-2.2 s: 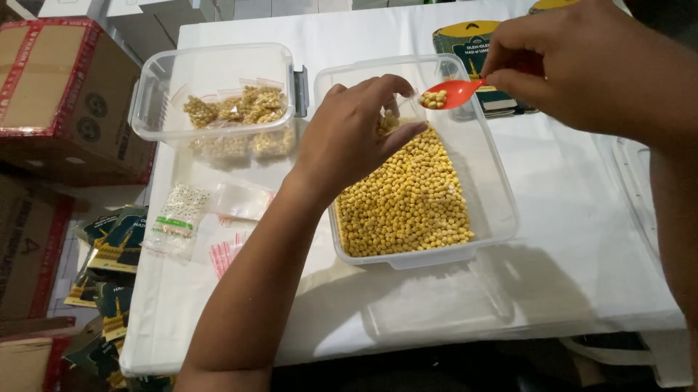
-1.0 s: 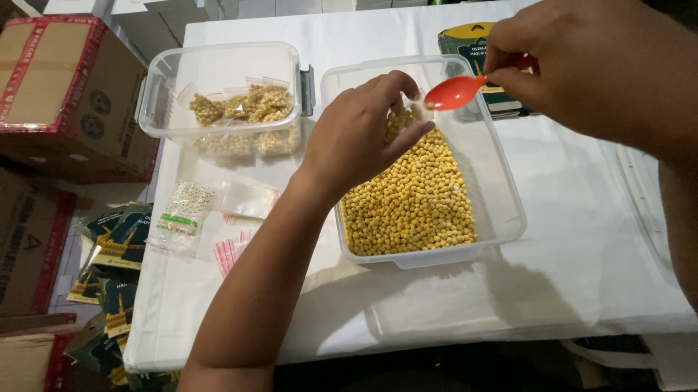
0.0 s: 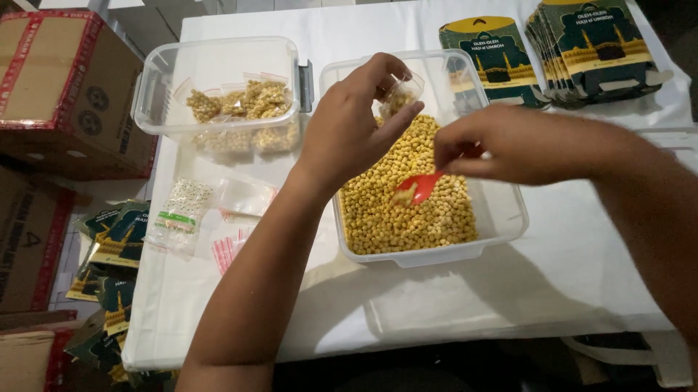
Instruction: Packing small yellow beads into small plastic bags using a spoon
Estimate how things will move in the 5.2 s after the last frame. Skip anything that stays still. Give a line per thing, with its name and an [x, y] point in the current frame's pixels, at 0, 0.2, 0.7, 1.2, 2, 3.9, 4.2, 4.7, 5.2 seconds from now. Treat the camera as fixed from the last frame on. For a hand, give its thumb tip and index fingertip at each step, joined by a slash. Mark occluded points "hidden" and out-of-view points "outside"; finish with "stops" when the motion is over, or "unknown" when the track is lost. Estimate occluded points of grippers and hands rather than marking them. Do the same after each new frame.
red plastic spoon: [432, 181] [467, 131] [490, 84] [465, 117] [394, 169] stops
small clear zip bag: [400, 96] [400, 103] [405, 106] [402, 101] [418, 101] [239, 44] hidden hidden hidden
small clear zip bag: hidden hidden hidden hidden hidden hidden hidden [255, 264] [309, 162]
left hand: [420, 105]/[403, 81] [421, 110]/[407, 85] [427, 117]/[410, 92] [423, 108]/[395, 94] [409, 85]/[399, 93] [212, 29]/[183, 44] [207, 117]/[173, 89] [239, 273]/[242, 275] [287, 165]/[275, 164]
right hand: [449, 174]/[443, 179] [493, 129]/[480, 129] [518, 72]/[521, 71] [484, 103]/[484, 115] [430, 72]/[434, 79] [410, 88]/[419, 93] [403, 104]/[412, 109] [396, 113]/[405, 113] [413, 116]/[406, 105]

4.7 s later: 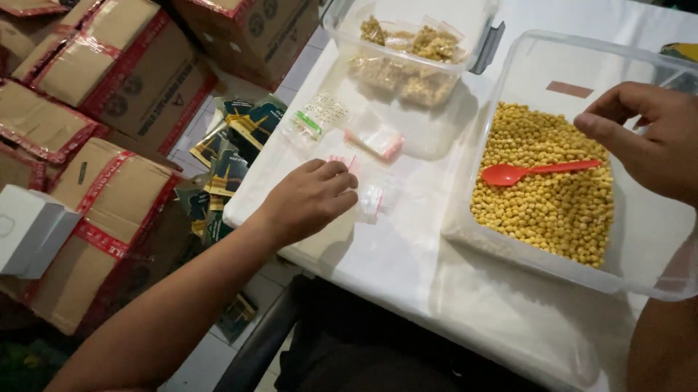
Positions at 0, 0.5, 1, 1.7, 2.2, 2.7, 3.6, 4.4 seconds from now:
small clear zip bag: [360, 196] [503, 112] [690, 64] [592, 120] [656, 103] [666, 70] [652, 91] [656, 85]
left hand: [343, 196]/[345, 200] [478, 106]/[469, 99] [667, 56]/[667, 45] [377, 210]/[378, 193] [672, 81]/[617, 94] [688, 88]/[629, 95] [643, 94]/[634, 88] [656, 106]/outside
right hand: [579, 116]/[586, 122] [623, 119]/[615, 107] [678, 88]/[666, 88] [638, 97]/[650, 93] [657, 80]/[665, 107] [648, 89]/[651, 107] [653, 98]/[670, 107] [676, 71]/[676, 102]

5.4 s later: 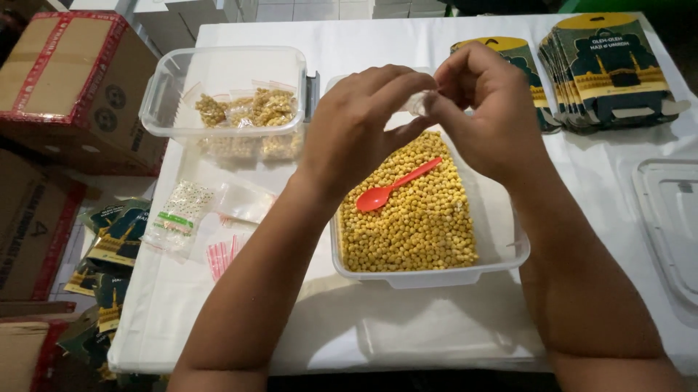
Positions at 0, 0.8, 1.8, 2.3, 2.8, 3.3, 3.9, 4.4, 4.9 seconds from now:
red plastic spoon: [395, 186] [396, 198] [424, 183] [489, 142] [491, 115] [483, 110] [407, 246] [453, 176] [493, 111]
small clear zip bag: [418, 103] [393, 103] [396, 99] [408, 124] [414, 133] [413, 132] [407, 102] [407, 113] [418, 130]
left hand: [436, 112]/[430, 84] [418, 114]/[397, 95] [423, 116]/[407, 76] [426, 141]/[417, 111] [433, 158]/[427, 117] [436, 154]/[425, 117] [431, 113]/[414, 84] [430, 129]/[418, 93] [439, 155]/[423, 118]
right hand: [430, 96]/[439, 89] [412, 203]/[406, 193] [439, 178]/[448, 188] [508, 139]/[518, 142] [518, 109]/[524, 105] [512, 99]/[541, 115] [434, 231]/[432, 246] [474, 170]/[467, 172] [522, 101]/[525, 97]

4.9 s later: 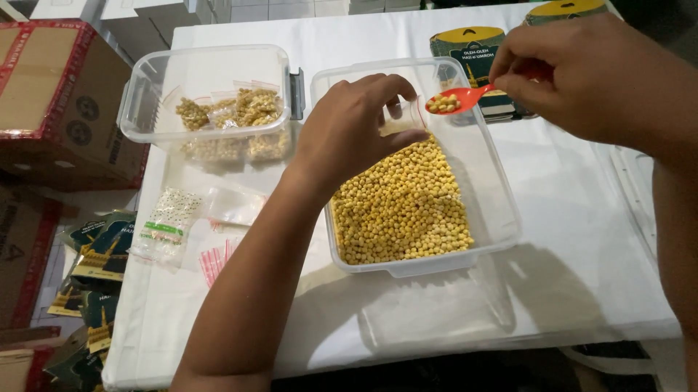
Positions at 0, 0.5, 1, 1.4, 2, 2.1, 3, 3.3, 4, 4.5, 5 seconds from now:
red plastic spoon: [476, 95] [469, 97] [467, 108] [404, 211] [400, 204] [411, 185] [488, 98] [476, 98] [472, 80] [404, 223] [438, 168]
small clear zip bag: [404, 118] [401, 120] [389, 99] [388, 89] [385, 84] [385, 84] [404, 117] [405, 120] [402, 115] [388, 95] [382, 92]
left hand: [426, 142]/[408, 106] [427, 143]/[409, 103] [416, 112]/[393, 86] [414, 101]/[389, 75] [408, 88]/[389, 66] [410, 90]/[389, 66] [426, 141]/[411, 103] [430, 143]/[411, 104] [427, 132]/[411, 94] [407, 89]/[388, 72] [414, 99]/[390, 70]
right hand: [502, 83]/[505, 79] [495, 79]/[500, 83] [486, 92]/[504, 117] [418, 199]/[422, 209] [412, 195]/[411, 202] [425, 179]/[426, 186] [515, 90]/[519, 88] [502, 86]/[505, 81] [496, 63]/[517, 70] [435, 208]/[429, 215] [458, 162]/[454, 164]

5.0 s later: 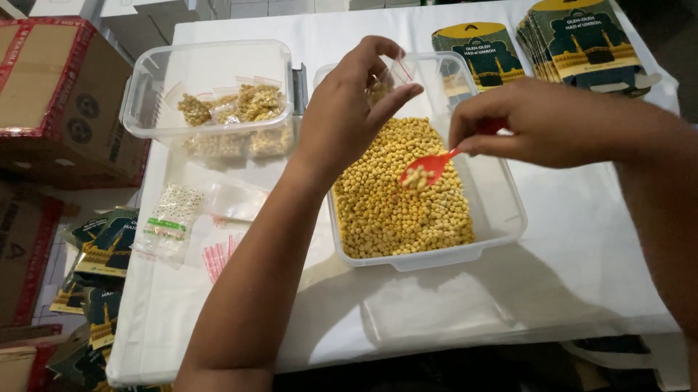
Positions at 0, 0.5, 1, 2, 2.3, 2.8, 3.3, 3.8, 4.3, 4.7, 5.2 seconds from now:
red plastic spoon: [443, 160] [483, 92] [469, 85] [443, 169] [487, 89] [480, 72] [390, 187] stops
small clear zip bag: [388, 83] [406, 111] [407, 113] [396, 90] [405, 104] [399, 98] [394, 88] [407, 90] [413, 102] [403, 85] [291, 37]
left hand: [420, 90]/[396, 61] [432, 134]/[409, 97] [432, 136]/[408, 97] [422, 98]/[405, 72] [430, 124]/[411, 85] [428, 113]/[402, 82] [430, 107]/[395, 66] [403, 69]/[395, 75] [407, 81]/[394, 87] [395, 66]/[383, 72] [293, 29]/[254, 8]
right hand: [463, 154]/[460, 157] [513, 85]/[510, 81] [494, 76]/[512, 81] [459, 161]/[460, 162] [510, 83]/[514, 79] [506, 58]/[528, 79] [412, 89]/[416, 89] [423, 68]/[428, 76] [411, 81]/[418, 83] [425, 67]/[432, 73] [409, 79]/[413, 67]

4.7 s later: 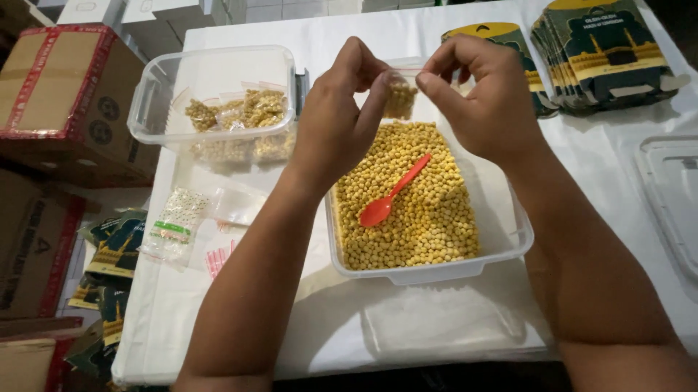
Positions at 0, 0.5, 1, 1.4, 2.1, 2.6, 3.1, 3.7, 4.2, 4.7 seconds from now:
small clear zip bag: [400, 94] [285, 46] hidden hidden hidden hidden hidden hidden hidden hidden
small clear zip bag: hidden hidden hidden hidden [251, 274] [380, 90] [388, 81] [401, 107] [397, 105] [401, 116]
left hand: [390, 75]/[378, 81] [288, 39]/[248, 18] [212, 74]/[204, 94] [246, 168]/[252, 154] [246, 273]/[244, 274] [355, 80]/[351, 74] [385, 76]/[374, 48] [415, 104]/[400, 108] [398, 93]/[395, 98] [400, 118]/[397, 119]
right hand: [424, 74]/[432, 81] [407, 87]/[412, 74] [400, 105]/[405, 98] [399, 101]/[405, 96] [399, 105]/[404, 100] [420, 80]/[410, 85] [404, 91]/[397, 94] [397, 110]/[408, 118] [392, 114]/[396, 113] [402, 113]/[401, 126]

